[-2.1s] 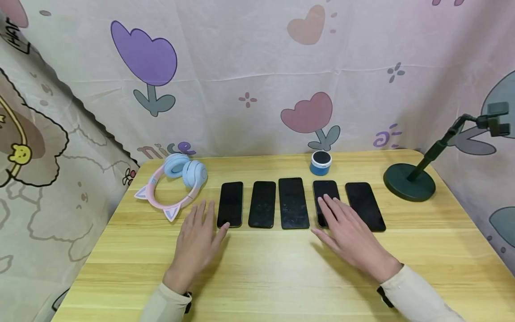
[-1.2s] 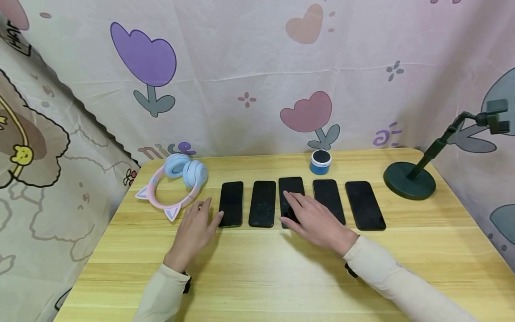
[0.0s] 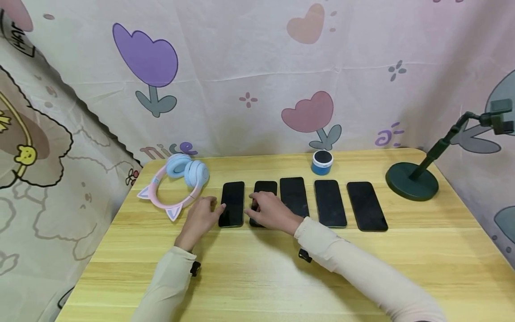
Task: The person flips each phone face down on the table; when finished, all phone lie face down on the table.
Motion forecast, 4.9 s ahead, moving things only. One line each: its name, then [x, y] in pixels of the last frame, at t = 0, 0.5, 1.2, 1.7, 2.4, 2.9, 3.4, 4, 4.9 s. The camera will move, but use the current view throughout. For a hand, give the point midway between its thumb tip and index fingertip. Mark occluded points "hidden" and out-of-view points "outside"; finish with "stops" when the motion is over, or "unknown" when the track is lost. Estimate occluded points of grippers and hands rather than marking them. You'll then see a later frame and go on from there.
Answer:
left hand: [215, 206] [216, 209] [218, 205] [217, 204] [212, 197] [208, 196] [209, 194] [214, 193] [219, 193]
right hand: [241, 205] [234, 205] [234, 211] [232, 207] [227, 207] [224, 200] [220, 199] [218, 195] [219, 194]

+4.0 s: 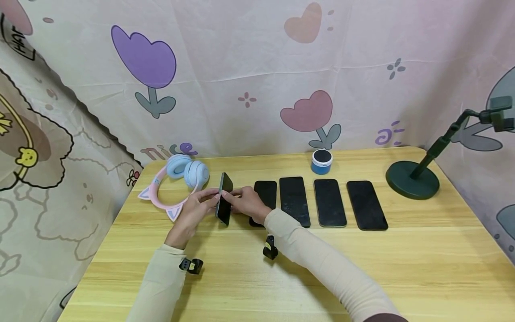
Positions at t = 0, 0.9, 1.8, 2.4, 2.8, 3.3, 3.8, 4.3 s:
left hand: [213, 193] [219, 193] [223, 196] [217, 199] [215, 200] [215, 200] [222, 197] [236, 196]
right hand: [217, 195] [218, 194] [225, 194] [228, 200] [225, 209] [232, 210] [237, 200] [256, 196]

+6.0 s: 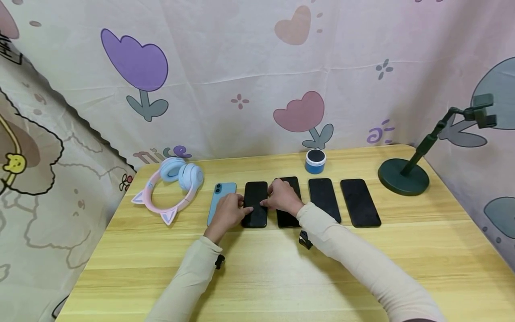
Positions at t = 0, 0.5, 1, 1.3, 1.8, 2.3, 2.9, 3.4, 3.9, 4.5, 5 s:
left hand: [244, 206] [242, 205] [241, 203] [239, 201] [235, 199] [232, 196] [234, 193] [237, 191] [238, 191] [241, 191] [244, 192]
right hand: [258, 204] [256, 203] [255, 201] [254, 198] [251, 197] [248, 198] [245, 194] [244, 191] stops

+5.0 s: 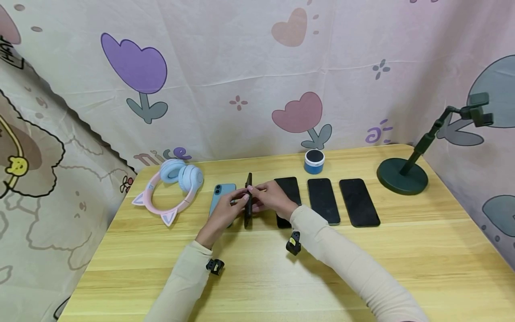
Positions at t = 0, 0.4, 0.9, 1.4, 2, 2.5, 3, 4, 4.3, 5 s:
left hand: [243, 193] [246, 195] [246, 198] [243, 201] [241, 201] [243, 199] [256, 199] [272, 211] stops
right hand: [242, 190] [245, 191] [249, 194] [250, 200] [252, 203] [257, 199] [275, 193] [292, 198] [291, 201] [289, 202]

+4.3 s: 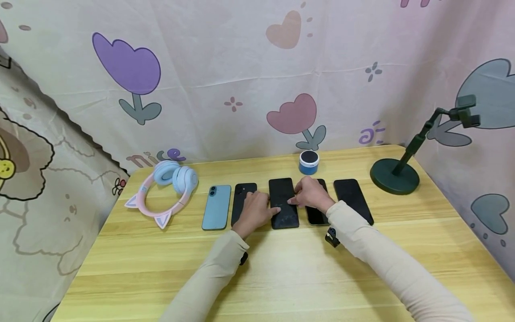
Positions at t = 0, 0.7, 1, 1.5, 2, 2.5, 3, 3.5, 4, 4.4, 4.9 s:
large black phone with square corners: [283, 203] [279, 203] [277, 203] [274, 203] stops
left hand: [270, 212] [267, 210] [265, 209] [262, 199] [258, 199] [256, 198] [259, 196] [262, 195] [265, 194] [266, 194] [269, 195]
right hand: [286, 202] [284, 203] [281, 202] [276, 195] [272, 195] [268, 195] [265, 194] stops

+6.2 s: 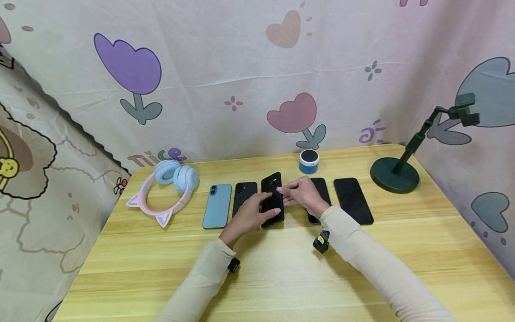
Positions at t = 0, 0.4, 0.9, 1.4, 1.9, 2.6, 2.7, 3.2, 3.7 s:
left hand: [272, 202] [271, 202] [269, 199] [277, 199] [292, 205] [304, 211] [305, 208] [304, 207] [299, 202]
right hand: [273, 192] [276, 195] [281, 196] [297, 191] [316, 191] [321, 197] [320, 198] [317, 198] [311, 196]

